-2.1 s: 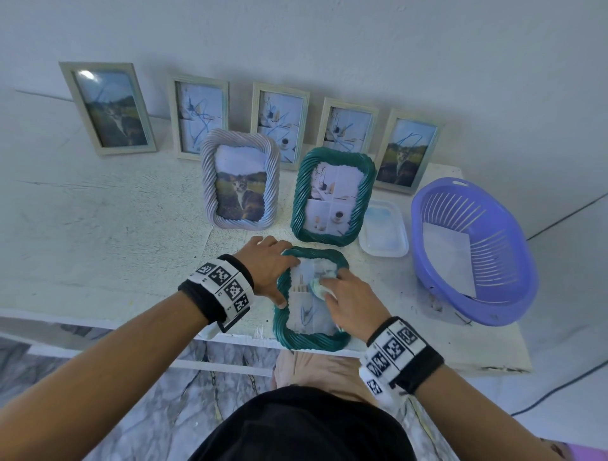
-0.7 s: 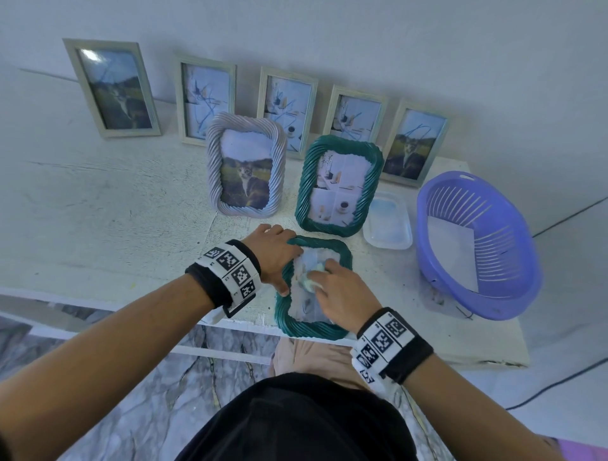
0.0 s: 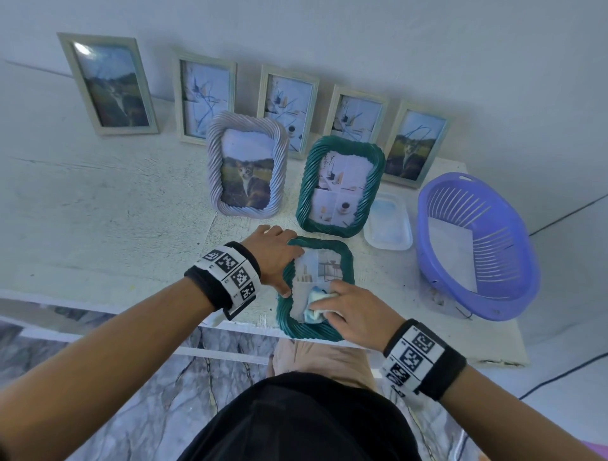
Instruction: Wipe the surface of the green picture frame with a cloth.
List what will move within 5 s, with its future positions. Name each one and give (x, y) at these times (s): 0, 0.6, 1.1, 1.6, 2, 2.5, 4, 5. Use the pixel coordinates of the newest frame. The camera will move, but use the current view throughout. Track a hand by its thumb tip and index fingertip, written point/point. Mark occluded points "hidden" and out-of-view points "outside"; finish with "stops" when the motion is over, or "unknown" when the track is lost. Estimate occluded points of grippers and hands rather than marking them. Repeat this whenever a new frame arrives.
green rope-edged picture frame: (315, 288) (317, 289) (316, 289) (314, 291) (316, 291) (317, 290) (303, 257) (349, 250)
pale green cloth: (317, 305) (323, 265) (322, 310) (302, 279) (350, 290) (386, 209) (390, 225) (390, 225)
left hand: (291, 295)/(300, 250) (291, 295)/(301, 249) (291, 294)/(302, 247) (290, 296)/(302, 249) (291, 293)/(303, 247) (291, 293)/(304, 246) (317, 236)/(310, 230) (308, 211)/(308, 211)
right hand: (326, 308)/(310, 304) (332, 266)/(326, 261) (332, 316)/(313, 310) (306, 283)/(297, 271) (351, 296)/(338, 284) (385, 227)/(390, 207) (309, 268)/(316, 236) (397, 221)/(367, 223)

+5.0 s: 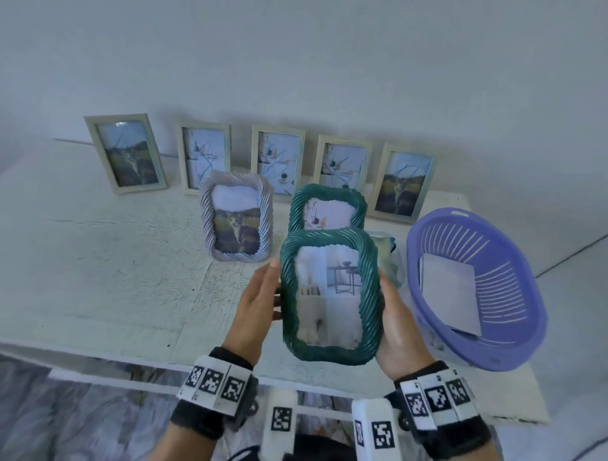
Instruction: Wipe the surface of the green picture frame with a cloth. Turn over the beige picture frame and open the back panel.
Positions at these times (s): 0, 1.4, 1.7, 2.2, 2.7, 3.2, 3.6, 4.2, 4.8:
green rope-edged picture frame: (331, 296) (154, 216) (149, 216) stops
beige picture frame: (402, 184) (402, 184) (402, 184) (402, 184) (408, 184) (435, 147) (389, 203) (270, 313) (285, 318)
old cat photo: (402, 185) (402, 185) (402, 185) (402, 185) (408, 184) (435, 148) (388, 203) (266, 310) hidden
left hand: (279, 261)/(287, 259) (102, 179)/(143, 198) (86, 201)/(95, 203) (338, 119)/(348, 123) (389, 150)/(388, 152) (419, 119)/(418, 103) (363, 161)/(356, 126) (287, 317)/(246, 252) (253, 301)/(251, 288)
right hand: (370, 267)/(345, 267) (169, 209)/(175, 183) (170, 213)/(173, 196) (408, 136)/(401, 124) (435, 168)/(438, 171) (473, 137)/(468, 121) (431, 188)/(439, 159) (303, 292)/(288, 274) (326, 308)/(311, 322)

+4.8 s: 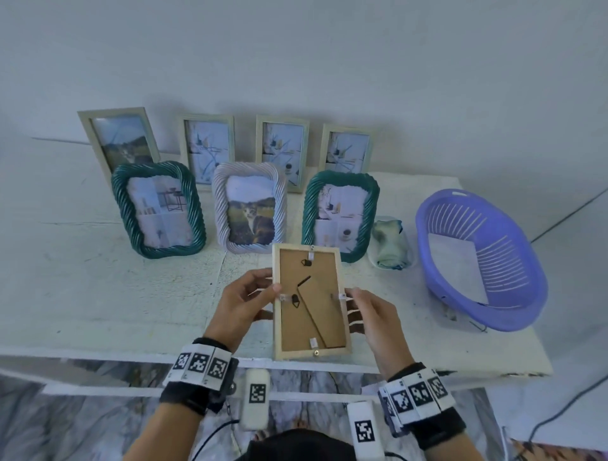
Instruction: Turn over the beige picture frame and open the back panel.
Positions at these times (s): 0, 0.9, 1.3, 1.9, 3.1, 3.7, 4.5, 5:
beige picture frame: (310, 301) (328, 313) (331, 319) (331, 323) (332, 322) stops
brown back panel: (310, 300) (333, 313) (335, 319) (334, 322) (334, 321) (334, 321) (393, 317) (408, 325)
left hand: (284, 285)/(277, 274) (303, 302)/(294, 294) (305, 306)/(294, 298) (305, 311)/(295, 300) (301, 314)/(297, 297) stops
right hand: (354, 287)/(338, 302) (348, 312)/(353, 311) (350, 302)/(353, 287) (328, 276)/(344, 277) (333, 371)/(339, 369) (326, 357)/(332, 341) (392, 333)/(395, 318) (346, 329)/(353, 299)

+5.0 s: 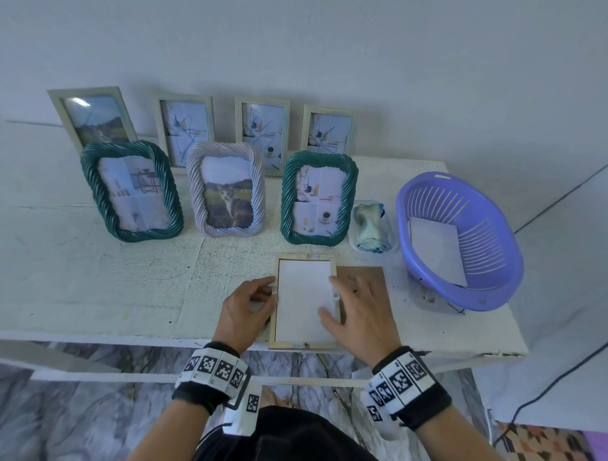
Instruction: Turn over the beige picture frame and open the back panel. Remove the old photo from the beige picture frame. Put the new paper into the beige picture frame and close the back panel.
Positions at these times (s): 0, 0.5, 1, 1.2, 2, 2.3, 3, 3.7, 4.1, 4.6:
beige picture frame: (305, 301) (303, 302) (300, 317) (299, 331) (302, 294) stops
old cat photo: (304, 301) (300, 300) (298, 289) (299, 284) (311, 279) (360, 304) (435, 307) stops
left hand: (273, 297)/(273, 279) (275, 298)/(274, 279) (276, 296)/(275, 279) (267, 281)/(270, 263) (299, 267)/(305, 288) (339, 271)/(332, 242) (430, 260)/(428, 247) (432, 288)/(421, 268) (430, 283)/(421, 269) (425, 276)/(422, 261)
right hand: (320, 310)/(329, 281) (281, 337)/(301, 268) (281, 319)/(301, 259) (280, 314)/(302, 250) (335, 281)/(338, 262) (390, 318)/(382, 311) (465, 317)/(462, 321) (556, 250)/(562, 265) (426, 238)/(430, 222) (439, 208)/(434, 200)

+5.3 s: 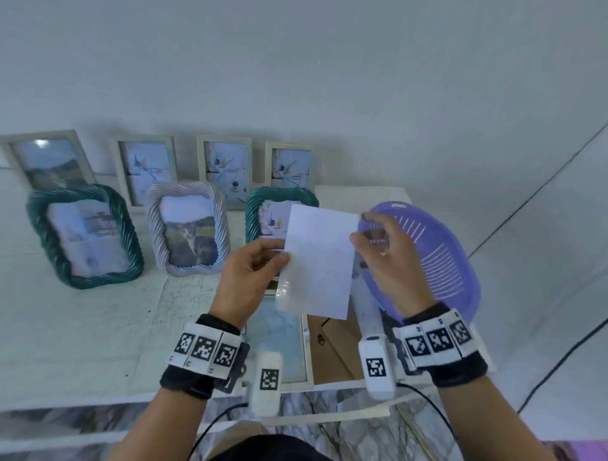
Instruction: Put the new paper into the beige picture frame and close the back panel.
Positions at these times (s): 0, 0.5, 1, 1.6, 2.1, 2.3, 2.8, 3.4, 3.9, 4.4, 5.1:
brown back panel: (334, 347) (334, 347) (334, 347) (329, 336) (322, 332) (284, 339) (267, 341) (266, 341) (266, 340) (267, 340) (261, 340)
new white-backed photo paper: (318, 261) (277, 331) (258, 345) (241, 348) (241, 348) (241, 348) hidden hidden hidden hidden hidden
left hand: (284, 257)/(287, 247) (236, 325)/(235, 313) (239, 344)/(240, 326) (238, 345)/(240, 326) (239, 344)/(241, 326) (239, 344)/(241, 325) (239, 345)/(239, 326) (239, 345)/(237, 330) (244, 341)/(249, 336) stops
right hand: (354, 236)/(358, 219) (312, 330)/(308, 328) (298, 332)/(301, 327) (327, 335)/(342, 322) (318, 336)/(337, 333) (282, 337)/(299, 322) (298, 339)/(289, 328) (296, 339)/(304, 335) (294, 336)/(302, 330) (291, 310)/(282, 289) (256, 386)/(276, 303)

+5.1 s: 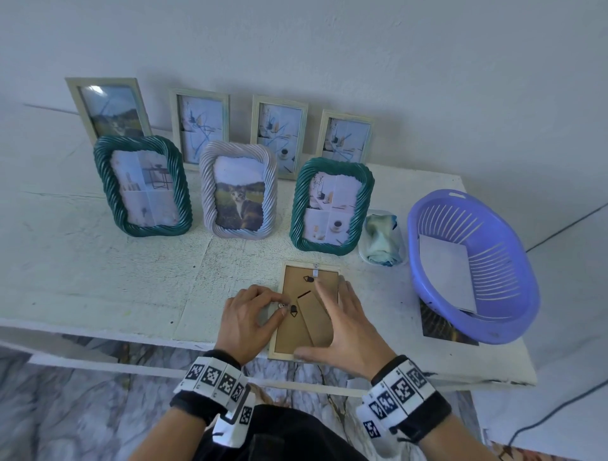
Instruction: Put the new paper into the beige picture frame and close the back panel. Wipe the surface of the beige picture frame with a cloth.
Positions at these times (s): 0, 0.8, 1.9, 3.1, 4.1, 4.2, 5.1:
pale green cloth: (382, 239) (382, 239) (382, 239) (326, 270) (297, 287) (304, 284) (319, 274)
beige picture frame: (306, 312) (306, 312) (311, 299) (309, 301) (305, 291) stops
new white-backed photo paper: hidden hidden (324, 296) (315, 303) (306, 294) (301, 296) (309, 301)
left hand: (285, 308)/(287, 304) (287, 309)/(288, 302) (287, 267)/(286, 247) (288, 266)/(282, 238) (276, 260)/(274, 234) stops
right hand: (293, 353)/(318, 277) (299, 338)/(322, 282) (370, 265)/(370, 252) (321, 278)/(323, 265) (300, 309)/(286, 296) (312, 300)/(299, 291) (323, 278)/(322, 275)

